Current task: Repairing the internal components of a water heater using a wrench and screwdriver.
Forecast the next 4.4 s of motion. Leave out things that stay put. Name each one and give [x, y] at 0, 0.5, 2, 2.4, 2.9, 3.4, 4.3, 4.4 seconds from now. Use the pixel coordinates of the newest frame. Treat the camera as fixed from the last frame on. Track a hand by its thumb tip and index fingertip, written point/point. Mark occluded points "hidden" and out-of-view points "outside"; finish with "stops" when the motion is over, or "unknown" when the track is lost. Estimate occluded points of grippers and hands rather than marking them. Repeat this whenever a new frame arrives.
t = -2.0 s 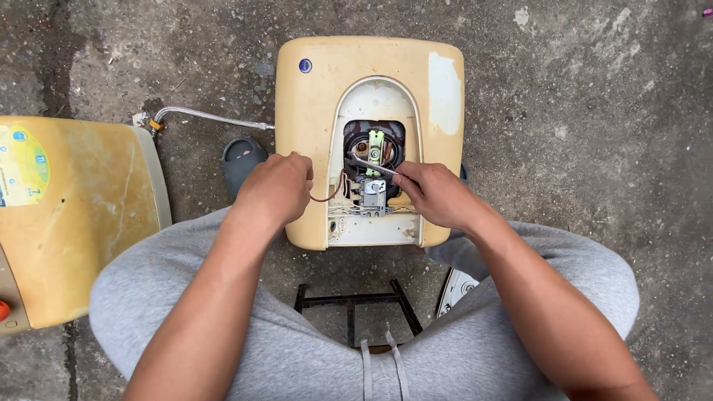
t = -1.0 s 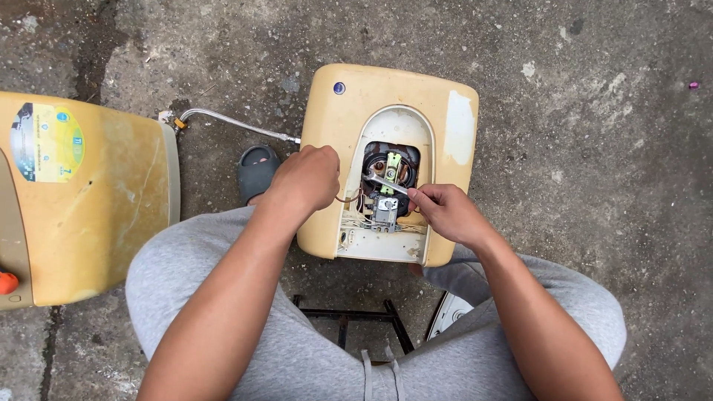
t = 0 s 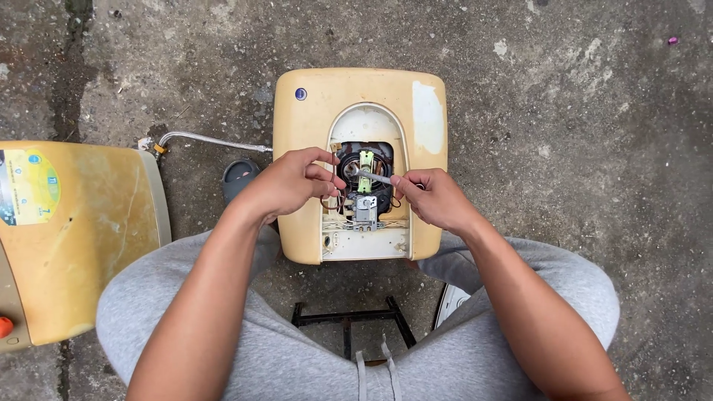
silver combination wrench: [387, 180] [398, 159] [379, 168] [368, 171] [372, 169] [372, 173] [367, 169] [361, 170]
left hand: [329, 189]/[334, 164] [334, 174]/[335, 172] [337, 188]/[335, 189] [340, 186]/[338, 187] [342, 185]/[332, 187] [343, 183]/[321, 178] [325, 203]/[316, 215] [324, 204]/[317, 215]
right hand: [398, 180]/[400, 201] [412, 163]/[410, 184] [392, 181]/[391, 190] [388, 181]/[386, 192] [391, 179]/[387, 180] [391, 180]/[389, 182] [388, 179]/[385, 178] [389, 179]/[386, 176]

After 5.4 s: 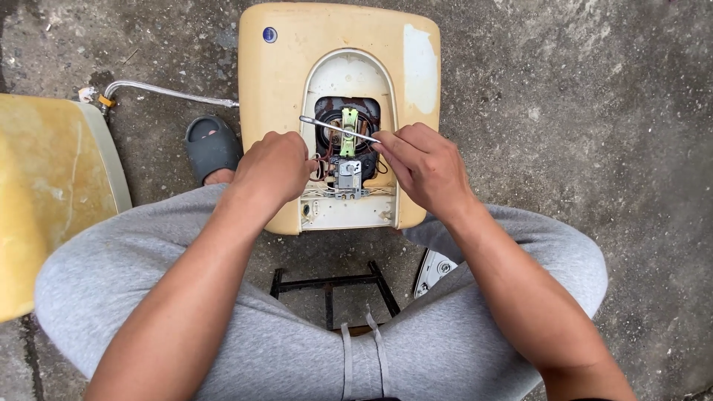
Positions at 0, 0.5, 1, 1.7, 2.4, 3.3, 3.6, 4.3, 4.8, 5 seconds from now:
silver combination wrench: [348, 131] [351, 130] [358, 131] [353, 130] [380, 106] [403, 103] stops
red-brown wire with connector: [322, 166] [325, 162] [327, 162] [326, 163] [325, 168] [312, 167] [311, 170] [314, 152] stops
left hand: [305, 164]/[296, 170] [305, 163]/[296, 170] [309, 165]/[293, 171] [316, 172]/[301, 185] [298, 137]/[296, 150] [314, 124]/[311, 139] [317, 128]/[313, 143] [302, 159]/[301, 165] [314, 164]/[306, 154] [311, 154]/[310, 143]
right hand: [384, 144]/[380, 142] [387, 144]/[383, 141] [390, 145]/[386, 143] [388, 141]/[384, 137] [405, 124]/[399, 127] [419, 121]/[403, 134] stops

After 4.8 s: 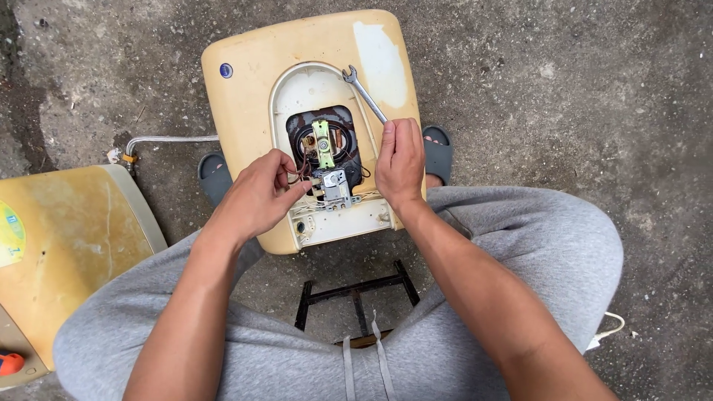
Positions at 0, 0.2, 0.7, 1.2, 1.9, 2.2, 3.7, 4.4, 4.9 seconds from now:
silver combination wrench: [372, 106] [369, 106] [364, 108] [365, 108] [361, 107] [360, 106] [379, 244] [375, 228] [376, 226]
red-brown wire with connector: [300, 175] [297, 170] [294, 163] [293, 164] [300, 179] [300, 178] [301, 176] [286, 166] [287, 165]
left hand: [296, 186]/[289, 176] [292, 177]/[290, 165] [284, 163]/[290, 155] [277, 166]/[280, 146] [299, 177]/[284, 193] [298, 177]/[289, 191] [298, 181]/[283, 177] [280, 181]/[277, 174] [282, 179]/[279, 175]
right hand: [389, 123]/[385, 137] [388, 125]/[383, 138] [382, 125]/[380, 138] [383, 125]/[380, 139] [379, 123]/[378, 138] [378, 122]/[377, 137] [416, 250]/[404, 268] [408, 230]/[397, 246] [408, 230]/[398, 244]

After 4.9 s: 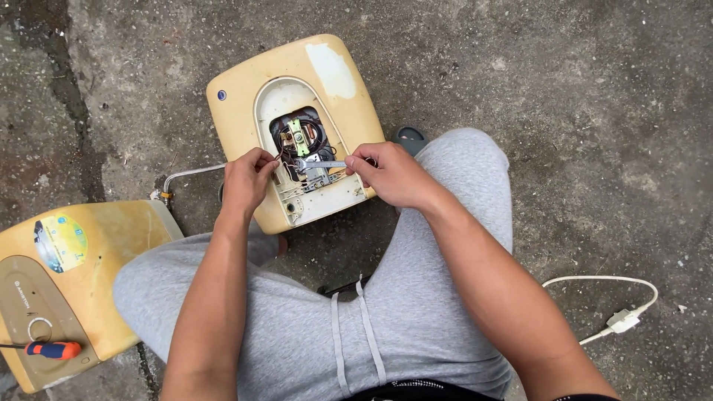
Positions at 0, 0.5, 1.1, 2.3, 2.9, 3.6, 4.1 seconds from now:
silver combination wrench: [329, 164] [343, 158] [331, 155] [337, 148] [327, 87] [255, 111] [327, 206]
left hand: [276, 167]/[274, 165] [287, 172]/[275, 159] [314, 186]/[321, 172] [289, 166]/[294, 145] [197, 114]/[220, 147] [242, 131]/[253, 141] [309, 201]/[319, 203]
right hand: [352, 164]/[349, 179] [355, 159]/[357, 172] [352, 155]/[352, 172] [354, 148]/[350, 163] [336, 73]/[342, 90] [280, 70]/[282, 92] [317, 132]/[319, 131]

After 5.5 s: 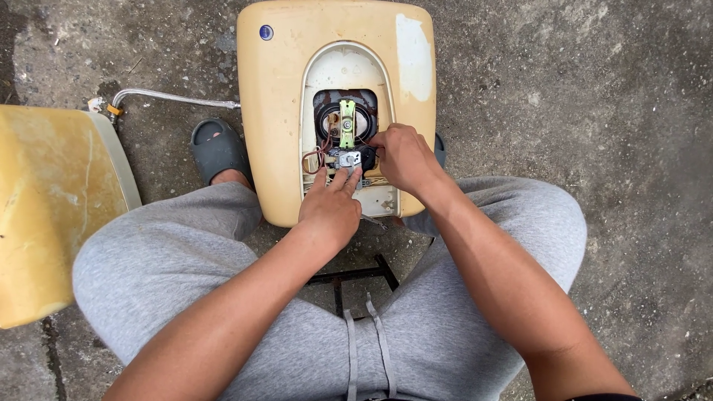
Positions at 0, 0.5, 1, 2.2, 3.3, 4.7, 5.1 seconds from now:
black wire with connector: [372, 150] [375, 154] [373, 156] [367, 137] [376, 136] [369, 130] [374, 126]
right hand: [383, 151]/[371, 147] [382, 160]/[379, 147] [379, 172]/[375, 146] [384, 130]/[387, 144] [374, 135]/[381, 124] [378, 135]/[358, 116] [371, 132]/[379, 109]

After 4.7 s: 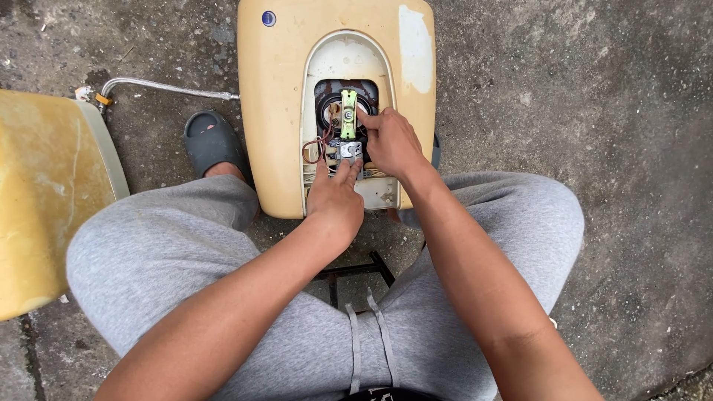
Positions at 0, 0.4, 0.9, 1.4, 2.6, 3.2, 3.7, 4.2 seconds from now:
right hand: [375, 133]/[356, 113] [369, 129]/[377, 106] [365, 130]/[366, 117] [364, 125]/[381, 115] [377, 104]/[364, 113] [370, 101]/[369, 116] [374, 125]/[369, 107] [366, 125]/[362, 134]

